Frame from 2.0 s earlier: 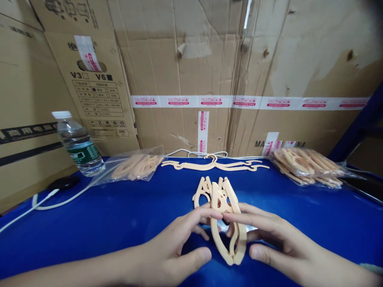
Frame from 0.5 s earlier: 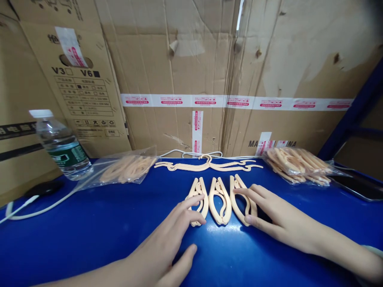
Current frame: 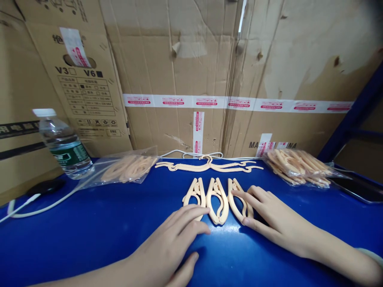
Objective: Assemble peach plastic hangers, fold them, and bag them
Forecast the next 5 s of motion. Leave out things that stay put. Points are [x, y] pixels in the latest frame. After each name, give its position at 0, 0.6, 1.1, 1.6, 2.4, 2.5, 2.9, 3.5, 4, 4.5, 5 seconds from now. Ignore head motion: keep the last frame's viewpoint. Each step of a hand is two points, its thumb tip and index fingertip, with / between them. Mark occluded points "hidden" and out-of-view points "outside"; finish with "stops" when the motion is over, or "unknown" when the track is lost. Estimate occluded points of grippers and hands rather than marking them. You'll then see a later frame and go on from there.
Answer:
peach folding hanger: [239, 201] [236, 201] [235, 200] [232, 197] stops
peach folding hanger: [209, 165] [209, 165] [209, 165] [209, 165] [209, 165] [209, 165] [209, 165] [212, 162] [232, 151] [213, 177] [214, 180]
left hand: [189, 254]/[211, 238] [215, 279]/[216, 225] [210, 280]/[217, 223] [203, 271]/[206, 218] [186, 208]/[193, 201] [184, 205]/[191, 200] [183, 203]/[190, 199] [182, 203]/[187, 200] [177, 184]/[167, 168] [181, 202]/[186, 180] [181, 192]/[185, 194]
right hand: [242, 218]/[232, 193] [238, 219]/[228, 195] [241, 219]/[229, 194] [240, 231]/[222, 205] [250, 188]/[241, 181] [252, 178]/[245, 175] [242, 169]/[238, 168] [242, 169]/[243, 171] [266, 176]/[260, 171] [258, 196]/[248, 191] [281, 193]/[254, 184]

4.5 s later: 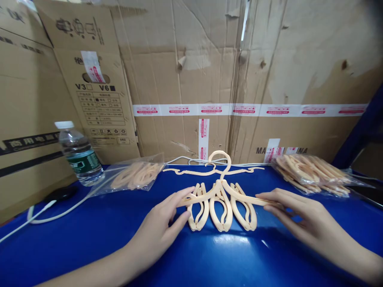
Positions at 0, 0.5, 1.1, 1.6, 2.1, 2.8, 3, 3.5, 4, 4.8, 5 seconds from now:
peach folding hanger: [221, 185] [222, 189] [220, 185] [225, 233] [222, 222] [226, 225] [227, 226] [225, 231] [256, 199] [262, 206] [261, 205]
left hand: [189, 211]/[193, 188] [189, 200]/[192, 202] [188, 198]/[191, 196] [199, 209]/[192, 192] [207, 233]/[209, 206] [212, 253]/[214, 201] [212, 267]/[215, 206] [218, 281]/[221, 213] [216, 283]/[224, 218] [208, 275]/[225, 232] [216, 284]/[226, 232]
right hand: [269, 206]/[258, 201] [294, 203]/[264, 192] [271, 198]/[264, 185] [254, 222]/[253, 213] [255, 254]/[236, 225] [258, 261]/[238, 225] [258, 261]/[240, 232] [263, 273]/[239, 239] [266, 202]/[253, 198] [262, 214]/[256, 204] [259, 217]/[255, 203]

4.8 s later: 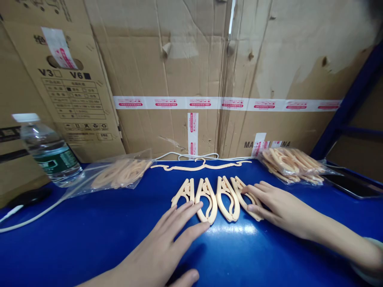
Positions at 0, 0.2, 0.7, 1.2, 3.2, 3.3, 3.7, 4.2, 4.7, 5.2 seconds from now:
peach folding hanger: [183, 197] [183, 197] [179, 199] [174, 188] stops
peach folding hanger: [206, 201] [206, 201] [202, 201] [193, 190] stops
peach folding hanger: [227, 199] [227, 199] [223, 197] [213, 188] stops
peach folding hanger: [247, 198] [246, 197] [241, 193] [229, 184] [232, 188] stops
peach folding hanger: [204, 166] [204, 166] [204, 166] [204, 166] [204, 166] [204, 166] [203, 166] [210, 162] [226, 153] [210, 175]
left hand: [193, 269]/[210, 226] [200, 278]/[211, 226] [211, 285]/[207, 219] [193, 245]/[195, 202] [172, 237]/[187, 242] [172, 236]/[187, 242] [173, 233]/[186, 239] [174, 231]/[185, 236] [170, 208]/[178, 198] [172, 207]/[164, 175]
right hand: [247, 206]/[242, 196] [244, 208]/[241, 195] [234, 259]/[216, 206] [217, 235]/[205, 192] unknown

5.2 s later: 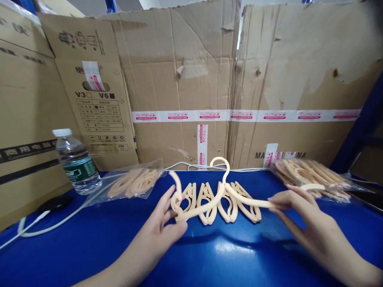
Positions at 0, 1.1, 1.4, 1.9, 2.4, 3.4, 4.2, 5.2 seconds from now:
peach folding hanger: [223, 188] [216, 196] [219, 199] [217, 201] [216, 239] [220, 234] [266, 199] [271, 205]
left hand: [186, 220]/[176, 186] [193, 223]/[193, 217] [191, 218]/[189, 208] [191, 209]/[179, 189] [203, 227]/[196, 208] [210, 276]/[214, 226] outside/[219, 239] [231, 269]/[218, 209]
right hand: [274, 212]/[271, 209] [284, 221]/[265, 206] [266, 213]/[256, 203] [264, 195]/[265, 194] [240, 247]/[240, 245] [246, 262]/[228, 239] [269, 201]/[266, 200] [239, 245]/[228, 205]

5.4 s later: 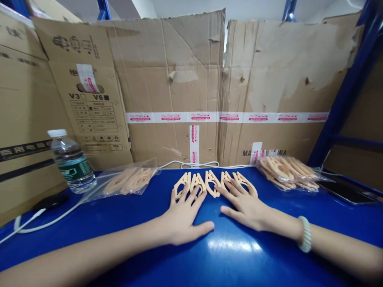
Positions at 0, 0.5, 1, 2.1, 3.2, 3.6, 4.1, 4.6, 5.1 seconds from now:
peach folding hanger: [245, 184] [242, 179] [243, 185] [243, 185] [253, 203] [272, 228] hidden outside [233, 235]
clear plastic bag: [121, 179] [121, 179] [114, 185] [234, 255] [234, 276] [225, 265] [226, 267] [226, 268] [210, 261]
left hand: [215, 225]/[206, 191] [208, 205]/[205, 179] [148, 178]/[147, 172] outside outside outside outside outside outside
right hand: [220, 210]/[215, 186] [215, 193]/[214, 177] [240, 179]/[229, 178] [218, 237]/[214, 199] [269, 206]/[257, 201] [301, 234]/[280, 219] unknown

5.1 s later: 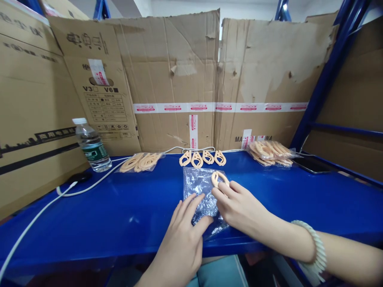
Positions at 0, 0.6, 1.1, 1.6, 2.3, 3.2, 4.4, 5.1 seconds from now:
peach folding hanger: [208, 157] [208, 157] [208, 157] [208, 157] [208, 157] [224, 165] [218, 182] [202, 183]
peach folding hanger: [220, 158] [222, 159] [244, 171] [221, 230] [190, 189] stops
clear plastic bag: [206, 199] [217, 207] [217, 207] [214, 204] [208, 206] [216, 207] [211, 208] [208, 209]
left hand: [191, 233]/[213, 222] [195, 228]/[207, 222] [193, 229]/[204, 214] [193, 230]/[202, 210] [189, 230]/[200, 207] [193, 229]/[201, 206] [190, 229]/[203, 202] [191, 230]/[203, 203]
right hand: [218, 204]/[222, 209] [221, 163]/[217, 157] [260, 167]/[248, 166] [244, 257]/[225, 255] [220, 208]/[216, 215] [231, 167]/[229, 165] [219, 200]/[218, 198] [207, 203]/[196, 195]

